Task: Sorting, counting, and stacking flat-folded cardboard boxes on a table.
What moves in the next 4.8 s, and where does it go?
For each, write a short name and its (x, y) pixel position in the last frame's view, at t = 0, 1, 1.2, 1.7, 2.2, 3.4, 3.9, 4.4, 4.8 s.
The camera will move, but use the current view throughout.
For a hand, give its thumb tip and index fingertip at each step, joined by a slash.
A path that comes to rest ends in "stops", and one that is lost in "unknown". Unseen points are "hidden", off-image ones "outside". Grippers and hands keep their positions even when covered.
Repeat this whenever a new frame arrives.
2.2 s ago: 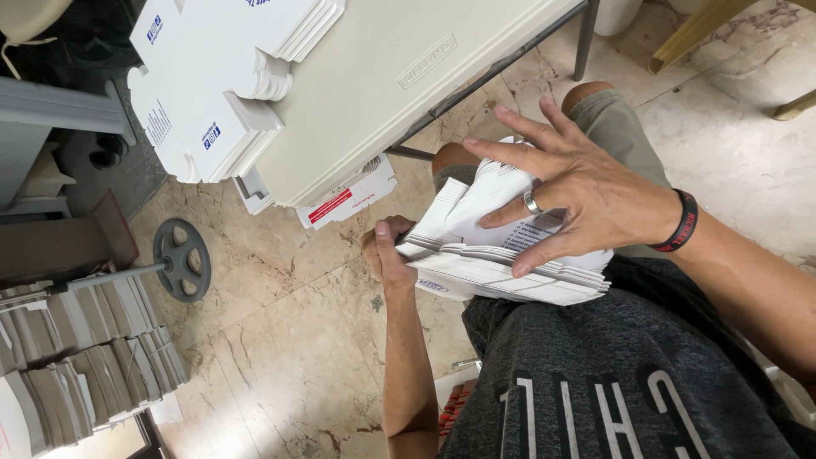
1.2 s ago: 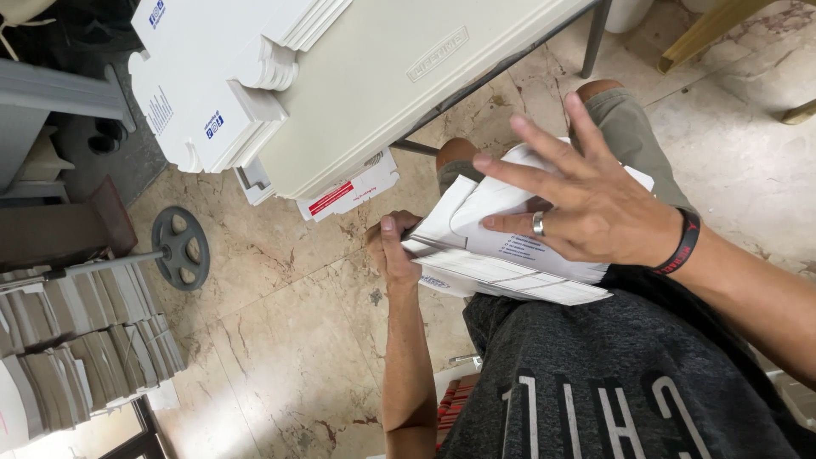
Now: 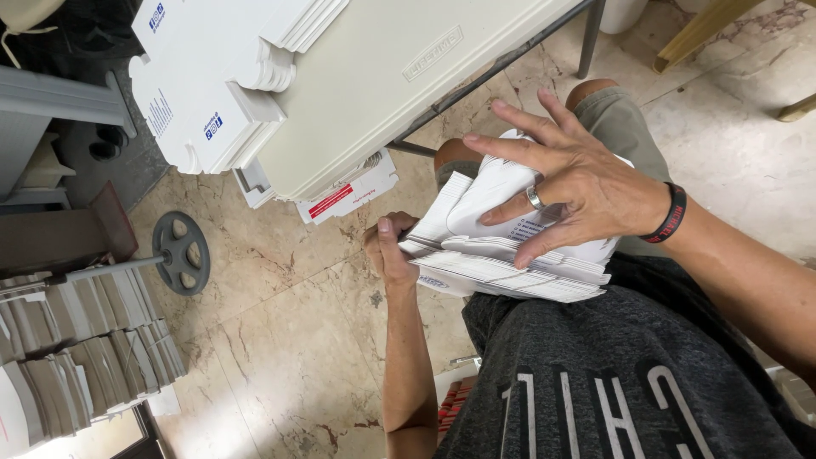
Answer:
right hand: (518, 269)/(484, 225) (514, 274)/(480, 233) (514, 269)/(474, 235) (516, 269)/(480, 238) (504, 251)/(472, 227) (507, 276)/(474, 237) (498, 244)/(466, 240) (499, 281)/(463, 238) (497, 277)/(465, 239)

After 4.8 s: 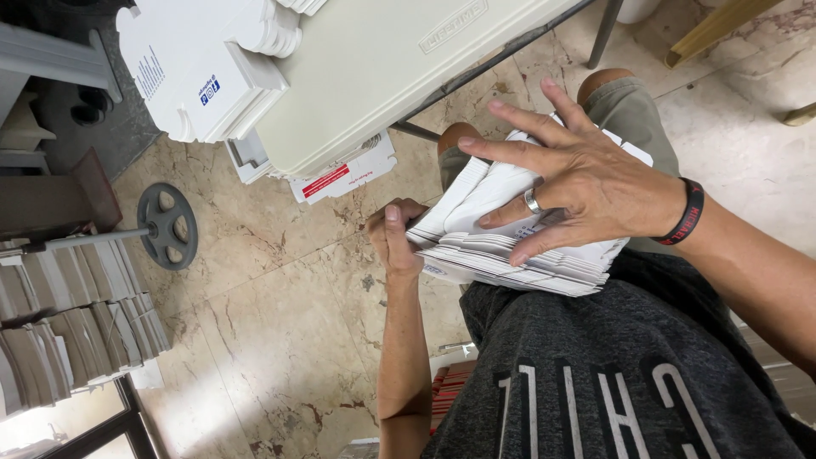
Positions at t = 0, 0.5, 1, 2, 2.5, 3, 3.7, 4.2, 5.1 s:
right hand: (511, 266)/(480, 225) (506, 223)/(470, 222) (507, 272)/(469, 227) (502, 274)/(470, 229) (493, 228)/(464, 208) (494, 286)/(464, 231) (496, 224)/(460, 234) (498, 281)/(467, 234) (496, 254)/(468, 235)

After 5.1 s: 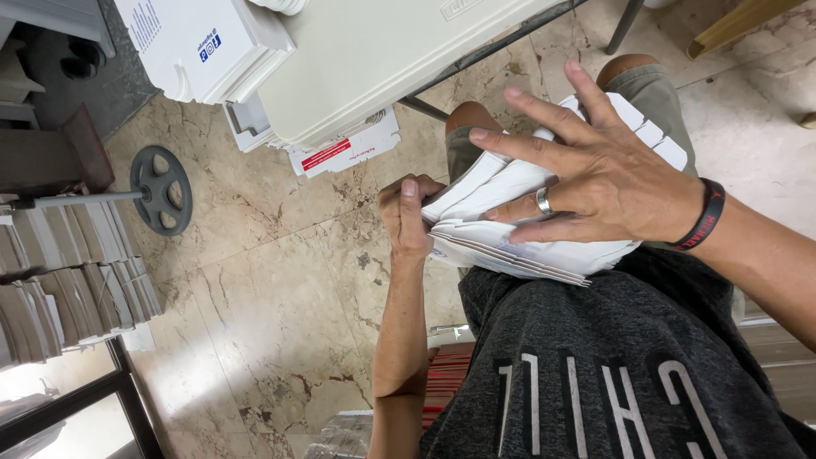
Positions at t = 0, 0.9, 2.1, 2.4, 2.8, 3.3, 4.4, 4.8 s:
stack of flat white burger box blanks: (515, 227) (625, 271) (577, 157) (542, 145) (517, 169) (212, 306) stops
few flat white burger box blanks: hidden hidden hidden hidden (561, 172) (491, 219) outside outside
left hand: (412, 185)/(448, 202) (495, 122)/(505, 162) (530, 60)/(525, 115) (555, 48)/(542, 107) (531, 47)/(553, 59) (257, 214)/(244, 173) outside outside
right hand: (508, 239)/(481, 217) (614, 197)/(577, 177) (591, 147)/(580, 111) (597, 130)/(588, 90) (594, 148)/(594, 113) (619, 157)/(620, 142) unknown

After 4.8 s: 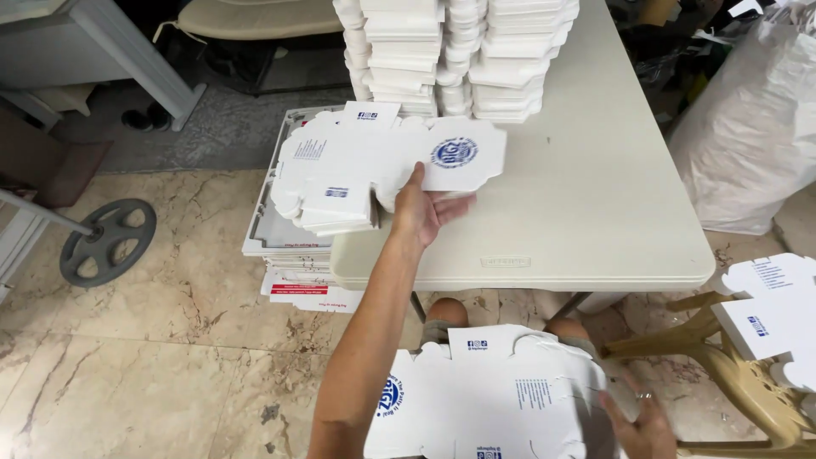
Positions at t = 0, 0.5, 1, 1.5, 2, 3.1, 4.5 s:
stack of flat white burger box blanks: (478, 395) (486, 382) (511, 430) (553, 437) (581, 440) (543, 196) (534, 197)
left hand: (421, 162)/(439, 170) (405, 321)/(391, 320) (373, 370)/(386, 367) (420, 360)/(402, 343) (425, 370)/(411, 365) (420, 231)/(361, 183) (419, 237)/(383, 211)
right hand: (600, 395)/(622, 372) (599, 373)/(607, 391) (573, 377)/(577, 373) (587, 366)/(586, 376) (588, 388)/(596, 375) (655, 192)/(696, 139) (692, 173)/(706, 131)

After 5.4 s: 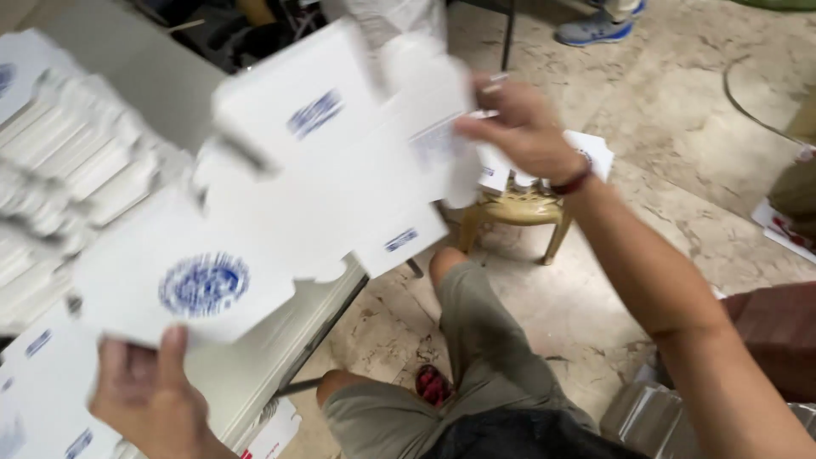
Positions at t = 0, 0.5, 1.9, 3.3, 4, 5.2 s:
stack of flat white burger box blanks: (293, 198) (492, 119) (488, 137) (451, 150) stops
thick stack of flat white burger box blanks: (51, 408) (51, 408) (51, 408) (51, 408) (56, 422) (32, 423)
left hand: (181, 324)/(144, 307) (404, 120)/(395, 107) (424, 133)/(407, 138) (214, 434)/(179, 429) outside outside
right hand: (455, 126)/(446, 103) (576, 130)/(577, 132) (545, 138)/(565, 165) (396, 258)/(382, 233) (113, 308)/(139, 264) (29, 329)/(84, 289)

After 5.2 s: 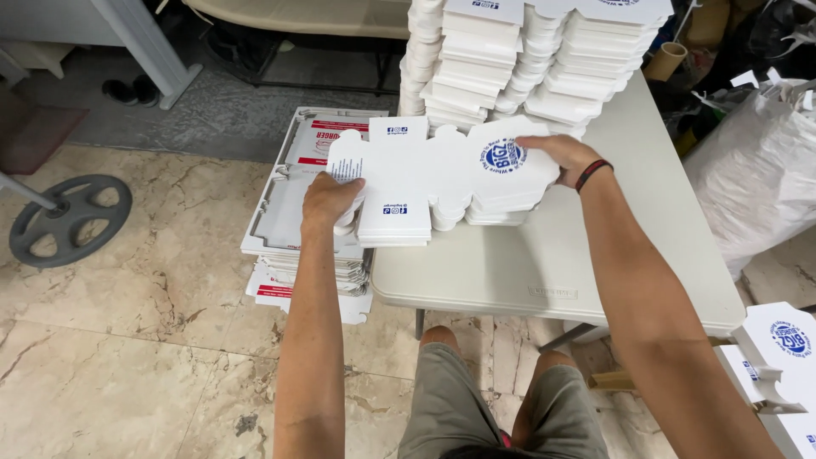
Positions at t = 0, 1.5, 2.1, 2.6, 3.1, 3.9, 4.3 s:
thick stack of flat white burger box blanks: (436, 172) (571, 218) (584, 214) (617, 241) (575, 369) (607, 447) (633, 457)
left hand: (361, 182)/(332, 183) (487, 212)/(449, 184) (481, 205)/(458, 179) (554, 276)/(528, 280) (417, 389)/(435, 367) (504, 360)/(514, 336) (539, 387)/(533, 324)
right hand: (509, 138)/(524, 147) (667, 239)/(694, 201) (674, 223)/(691, 199) (667, 214)/(698, 206) (702, 307)/(679, 328) (514, 382)/(558, 387) (517, 395)/(533, 397)

